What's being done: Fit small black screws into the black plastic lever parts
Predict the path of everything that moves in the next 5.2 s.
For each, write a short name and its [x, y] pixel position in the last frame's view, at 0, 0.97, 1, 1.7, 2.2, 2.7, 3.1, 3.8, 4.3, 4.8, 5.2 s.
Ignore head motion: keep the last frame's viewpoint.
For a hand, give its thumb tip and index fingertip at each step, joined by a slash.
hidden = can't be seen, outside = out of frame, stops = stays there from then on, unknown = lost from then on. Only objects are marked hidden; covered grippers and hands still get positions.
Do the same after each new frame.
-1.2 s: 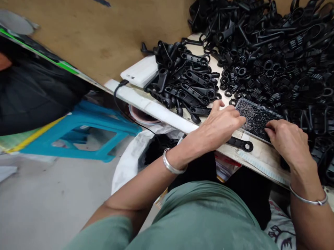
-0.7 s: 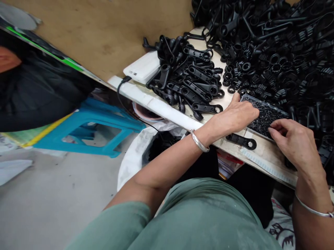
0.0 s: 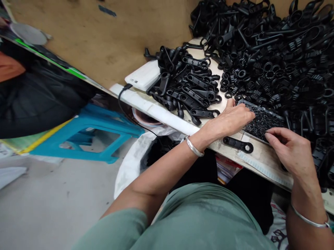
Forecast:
small black screw: hidden hidden hidden [269, 135] [263, 124] [257, 121] [256, 125] [264, 132] [262, 135] [262, 135] [260, 136]
left hand: [243, 116]/[244, 126] [244, 122]/[246, 130] [244, 121]/[246, 129] [247, 119]/[253, 124] [259, 126]/[262, 125] [254, 123]/[253, 129] [254, 125]/[254, 124] [272, 137]/[263, 133] [267, 140]/[263, 136] [263, 139]/[261, 136] [263, 141]/[261, 138]
right hand: [267, 134]/[265, 134] [269, 137]/[266, 137] [269, 137]/[266, 137] [270, 136]/[268, 135] [263, 125]/[264, 124] [257, 124]/[259, 122] [259, 127]/[260, 123] [263, 138]/[265, 136] [264, 139]/[263, 137] [263, 140]/[262, 140] [263, 140]/[260, 140]

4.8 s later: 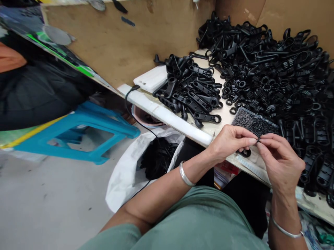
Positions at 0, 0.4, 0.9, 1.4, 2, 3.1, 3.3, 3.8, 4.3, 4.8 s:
small black screw: [258, 140] [257, 141] [258, 143] [247, 141] hidden [254, 146] [253, 146] [254, 146] [254, 147] [255, 149]
left hand: [260, 143]/[257, 140] [259, 144]/[257, 142] [259, 145]/[259, 143] [243, 138]/[245, 139] [242, 145]/[246, 146] [246, 144]/[250, 144] [250, 145]/[252, 146] [252, 150]/[256, 148] [254, 155]/[259, 154] [253, 150]/[256, 149]
right hand: [259, 144]/[259, 144] [259, 144]/[257, 144] [259, 146]/[257, 143] [250, 145]/[246, 143] [250, 145]/[249, 150] [255, 149]/[252, 148] [253, 152]/[251, 148] [253, 149]/[251, 148] [257, 147]/[251, 145] [255, 152]/[255, 149]

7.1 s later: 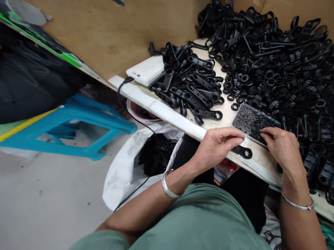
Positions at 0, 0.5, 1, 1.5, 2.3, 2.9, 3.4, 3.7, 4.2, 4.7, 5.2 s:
small black screw: hidden [262, 145] [257, 149] [256, 148] [259, 144] [251, 154] [250, 154] hidden hidden hidden hidden
left hand: [244, 140]/[247, 140] [259, 150]/[260, 146] [257, 152]/[260, 148] [257, 152]/[258, 149] [254, 150]/[259, 146] [240, 155]/[244, 151] [239, 153]/[245, 155] [239, 158]/[244, 160] [241, 159]/[244, 160] [237, 152]/[246, 148] [238, 154]/[243, 160]
right hand: [263, 133]/[259, 132] [262, 147]/[265, 140] [258, 150]/[262, 147] [257, 150]/[258, 149] [263, 146]/[259, 148] [253, 157]/[251, 160] [250, 157]/[250, 166] [251, 159]/[250, 166] [252, 157]/[255, 169] [253, 159]/[250, 163] [250, 156]/[254, 165]

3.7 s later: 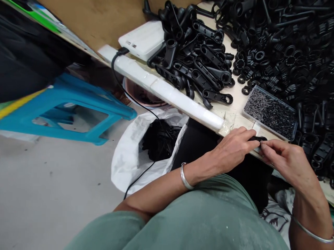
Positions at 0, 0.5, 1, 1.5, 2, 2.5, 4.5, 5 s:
black plastic lever with ring end: [256, 140] [256, 140] [255, 140] [256, 139] [255, 141] [262, 143] hidden hidden
black plastic lever with ring end: [218, 97] [218, 97] [218, 97] [218, 97] [218, 97] [218, 97] [218, 97] [225, 95]
left hand: [249, 145]/[254, 148] [251, 147]/[254, 148] [248, 140]/[259, 135] [250, 142]/[253, 147] [247, 145]/[253, 147] [253, 145]/[263, 146] [247, 137]/[261, 136] [227, 102]/[227, 105]
right hand: [262, 146]/[259, 154] [263, 145]/[265, 157] [265, 146]/[259, 151] [260, 144]/[264, 153] [271, 146]/[266, 140] [274, 147]/[270, 137] outside unknown

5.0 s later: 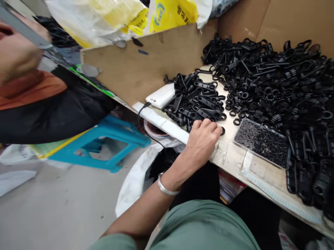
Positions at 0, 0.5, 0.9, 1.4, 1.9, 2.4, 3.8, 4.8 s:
black plastic lever with ring end: [215, 129] [216, 130] [241, 160] [240, 162] [240, 162] [240, 162] [240, 162] hidden
small black screw: hidden hidden hidden hidden [266, 145] [257, 145] [262, 157] [259, 155]
left hand: [218, 134]/[219, 136] [213, 130]/[214, 132] [234, 157]/[237, 163] [245, 138]/[245, 146] [246, 136]/[248, 143] [250, 138]/[255, 140] [262, 156]/[256, 153] [257, 158]/[258, 158]

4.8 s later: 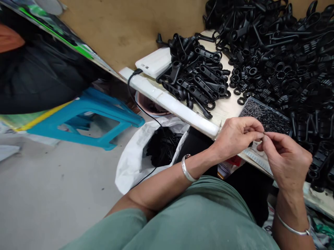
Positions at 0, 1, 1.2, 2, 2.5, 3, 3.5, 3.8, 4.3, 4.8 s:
black plastic lever with ring end: hidden [245, 143] [248, 145] [251, 147] [250, 148] [252, 148] [252, 151] [252, 151] [248, 150] [247, 151]
small black screw: [264, 133] [255, 147] [258, 147] [257, 149] [257, 150] [257, 150] [256, 149] [257, 150] hidden hidden
left hand: [262, 136]/[263, 136] [238, 143]/[241, 144] [243, 141]/[246, 144] [246, 145]/[247, 150] [242, 144]/[250, 149] [245, 147]/[249, 151] [243, 150]/[251, 151] [244, 149]/[253, 147] [242, 150]/[250, 146] [244, 152]/[251, 150]
right hand: [264, 136]/[261, 136] [257, 148]/[255, 150] [260, 149]/[257, 150] [259, 151]/[257, 152] [259, 151]/[257, 152] [259, 151]/[256, 153] [259, 151]/[256, 153] [259, 152]/[257, 152] [255, 152]/[251, 153] [252, 152]/[248, 155]

